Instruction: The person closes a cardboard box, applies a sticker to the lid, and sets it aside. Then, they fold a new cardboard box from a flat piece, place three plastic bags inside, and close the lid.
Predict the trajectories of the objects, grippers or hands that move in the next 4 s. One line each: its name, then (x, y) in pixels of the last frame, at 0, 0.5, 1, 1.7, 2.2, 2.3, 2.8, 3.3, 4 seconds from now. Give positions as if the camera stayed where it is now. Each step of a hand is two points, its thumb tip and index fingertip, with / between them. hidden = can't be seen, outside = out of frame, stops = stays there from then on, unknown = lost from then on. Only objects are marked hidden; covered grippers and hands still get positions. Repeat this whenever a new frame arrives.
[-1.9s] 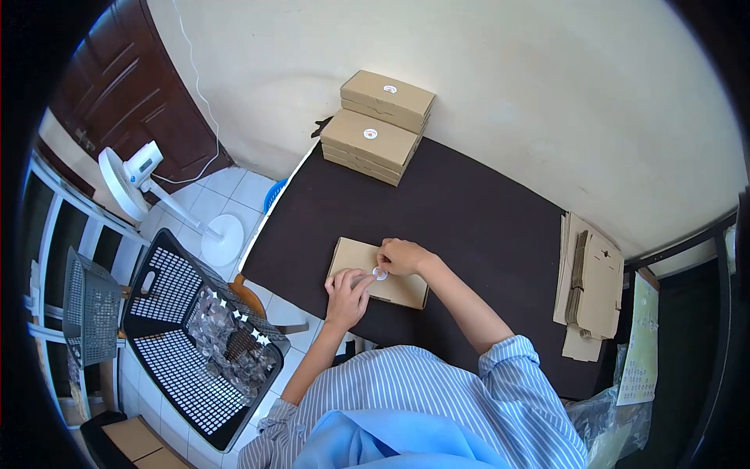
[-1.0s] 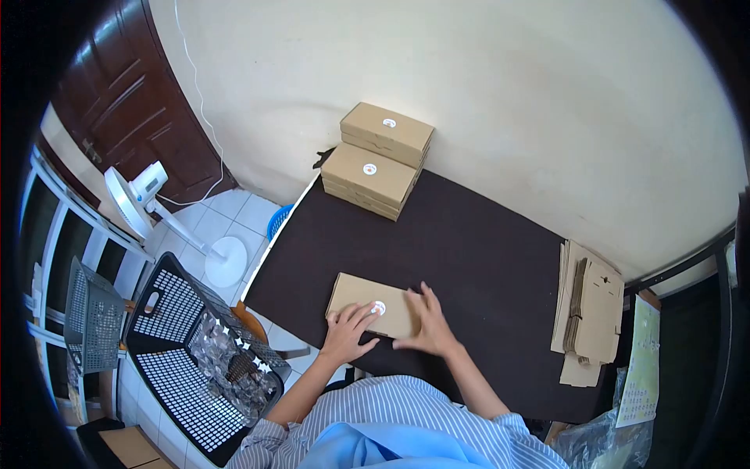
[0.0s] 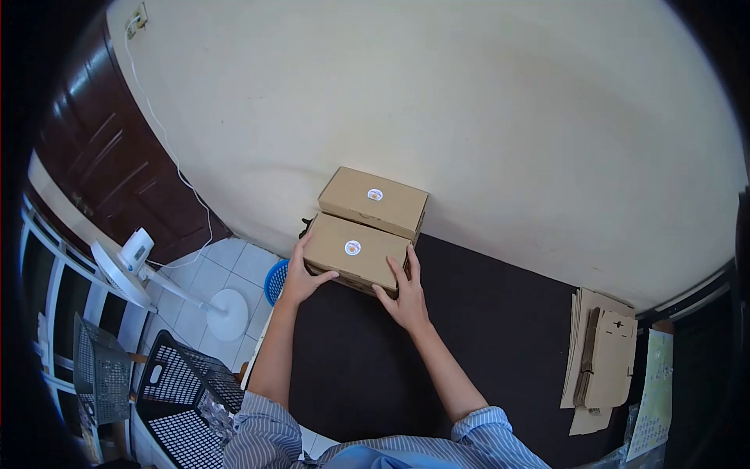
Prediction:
foldable cardboard box blank: hidden hidden (614, 364) (616, 359) (438, 390) (377, 380) (368, 369) (369, 377) (377, 378)
left hand: (338, 276)/(311, 232) (332, 274)/(293, 235) (267, 391)/(229, 387) (304, 452)/(286, 444) (289, 465)/(285, 462) (266, 466)/(259, 464) (233, 443)/(216, 440) (231, 400)/(201, 387) (210, 394)/(201, 392)
right hand: (375, 289)/(390, 256) (380, 296)/(404, 256) (582, 389)/(600, 387) (608, 384)/(611, 384) (446, 443)/(438, 446) (420, 434)/(415, 438) (425, 422)/(419, 402) (388, 418)/(403, 410) (388, 421)/(409, 409)

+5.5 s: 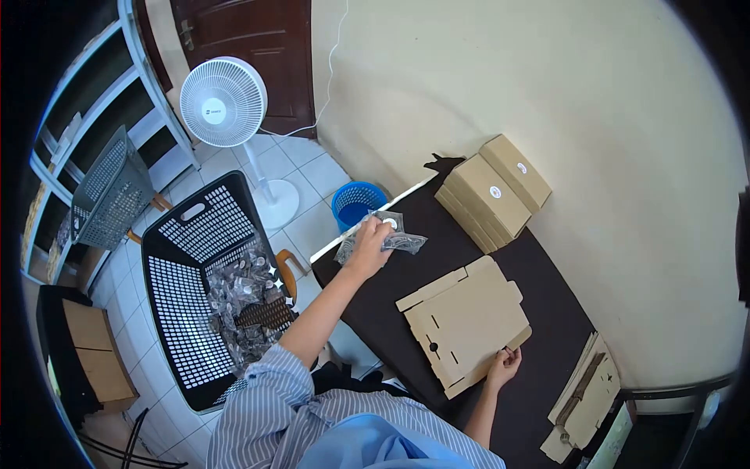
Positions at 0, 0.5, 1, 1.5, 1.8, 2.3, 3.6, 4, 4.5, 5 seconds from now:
clear plastic bag with round label: hidden hidden hidden hidden (240, 251) (253, 213) (402, 257) stops
clear plastic bag with round label: hidden hidden hidden hidden hidden (264, 254) (379, 281) stops
left hand: (391, 249)/(393, 229) (352, 261)/(322, 228) (251, 261)/(239, 259) (268, 256)/(258, 251) (244, 264)/(243, 263) (251, 240)/(250, 234) (430, 326)/(436, 299) (439, 336)/(448, 303) (435, 318)/(448, 295) (442, 296)/(449, 262)
right hand: (502, 350)/(517, 346) (461, 341)/(475, 324) (367, 341)/(370, 316) (369, 340)/(372, 319) (369, 340)/(372, 318) (368, 341)/(371, 316) (486, 378)/(508, 375) (464, 354)/(495, 349) (487, 364)/(508, 351) (495, 342)/(521, 335)

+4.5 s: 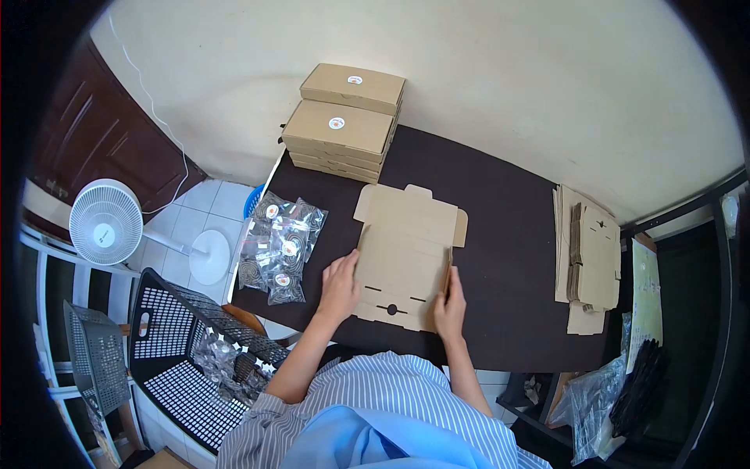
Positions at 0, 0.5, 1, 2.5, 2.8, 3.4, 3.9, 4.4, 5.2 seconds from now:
foldable cardboard box blank: (405, 256) (402, 260) (403, 254) (403, 255) (402, 253) (399, 273) (399, 274) (399, 281) (396, 286)
left hand: (357, 281)/(354, 252) (355, 253)/(340, 217) (377, 248)/(371, 220) (373, 280)/(365, 243) (365, 263)/(353, 229) (341, 268)/(360, 246) (349, 247)/(359, 224) (385, 308)/(391, 292) (366, 238)/(367, 218)
right hand: (442, 293)/(456, 267) (441, 263)/(466, 240) (425, 250)/(444, 230) (448, 236)/(470, 209) (454, 235)/(459, 223) (455, 282)/(444, 260) (460, 265)/(453, 248) (456, 287)/(451, 274) (448, 286)/(445, 273)

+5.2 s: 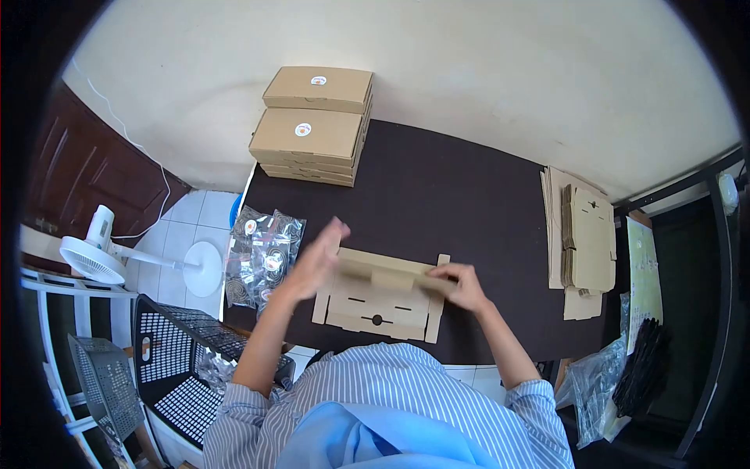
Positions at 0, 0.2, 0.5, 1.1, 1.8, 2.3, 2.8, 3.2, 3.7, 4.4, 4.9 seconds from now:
foldable cardboard box blank: (381, 291) (386, 263) (387, 264) (389, 254) (387, 258) (387, 263) (387, 264) (387, 263) (387, 263) (387, 256) (388, 253)
left hand: (341, 252)/(342, 227) (303, 247)/(296, 221) (340, 333)/(350, 300) (344, 286)/(342, 270) (339, 307)/(334, 299) (307, 313)/(319, 302) (310, 316)/(321, 304) (331, 296)/(334, 288) (338, 305)/(340, 300) (338, 311)/(341, 302) (338, 294)/(340, 283)
right hand: (434, 287)/(430, 273) (435, 245)/(443, 238) (408, 318)/(413, 279) (417, 297)/(425, 283) (415, 321)/(423, 312) (424, 339)/(436, 322) (426, 343)/(435, 318) (434, 318)/(436, 311) (420, 314)/(420, 309) (422, 320)/(417, 308) (425, 306)/(428, 295)

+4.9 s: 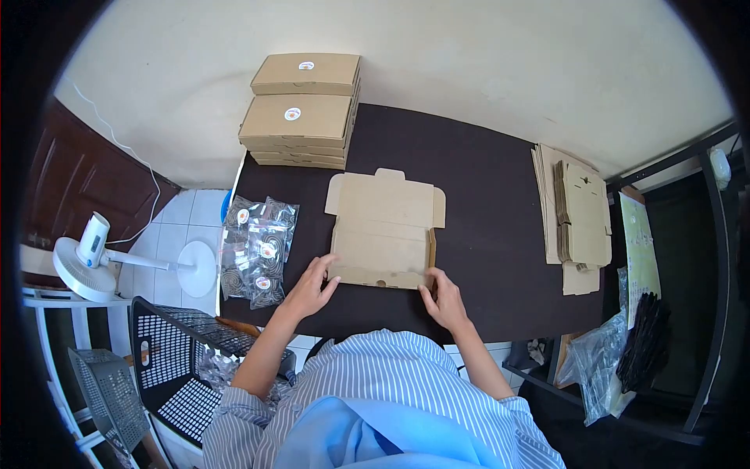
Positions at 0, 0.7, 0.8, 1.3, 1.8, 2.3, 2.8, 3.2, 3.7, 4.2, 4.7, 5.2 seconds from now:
clear plastic bag with round label: (267, 247) (267, 247) (267, 247) (267, 247) (271, 251) (309, 252) (357, 252) (353, 264) stops
clear plastic bag with round label: (265, 286) (265, 286) (265, 286) (265, 286) (265, 286) (265, 286) (265, 286) (265, 286) (263, 284) (378, 258) stops
left hand: (335, 277)/(336, 266) (351, 288)/(357, 279) (355, 289)/(360, 282) (358, 299)/(357, 292) (276, 267)/(247, 238) (320, 271)/(282, 237) (356, 282)/(332, 243) (267, 283)/(229, 274) (271, 286)/(238, 273) (327, 277)/(289, 243) (281, 250)/(251, 222) (279, 245)/(255, 223)
right hand: (424, 285)/(426, 273) (405, 292)/(400, 283) (402, 292)/(398, 283) (403, 294)/(398, 288) (396, 294)/(402, 269) (354, 270)/(362, 246) (355, 263)/(368, 236) (350, 269)/(365, 240) (354, 269)/(367, 234) (377, 256)/(385, 234) (381, 266)/(383, 246) (371, 273)/(377, 253)

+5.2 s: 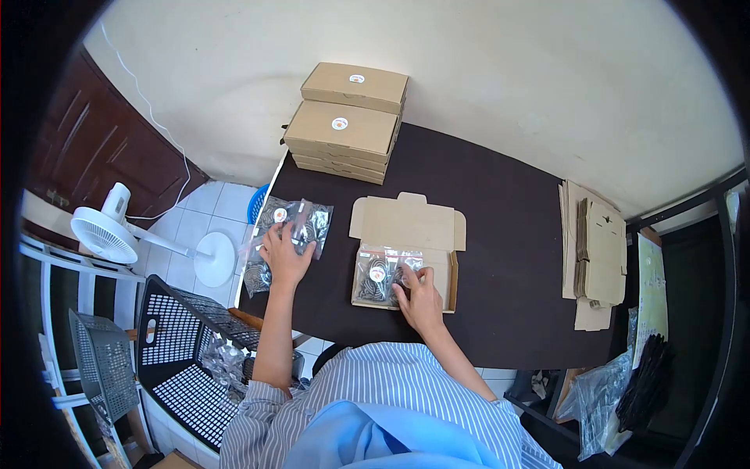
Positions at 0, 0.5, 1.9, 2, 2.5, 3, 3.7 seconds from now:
clear plastic bag with round label: (295, 230) (297, 231) (439, 280) stops
left hand: (310, 248)/(289, 223) (317, 246)/(312, 240) (398, 301)/(406, 270) (404, 302)/(411, 270) (392, 271)/(382, 239) (363, 249)/(361, 247) (367, 252)/(357, 230)
right hand: (397, 288)/(406, 269) (401, 292)/(410, 269) (415, 302)/(446, 275) (413, 302)/(444, 276) (452, 270)/(465, 258) (459, 256)/(461, 255) (449, 261)/(457, 249)

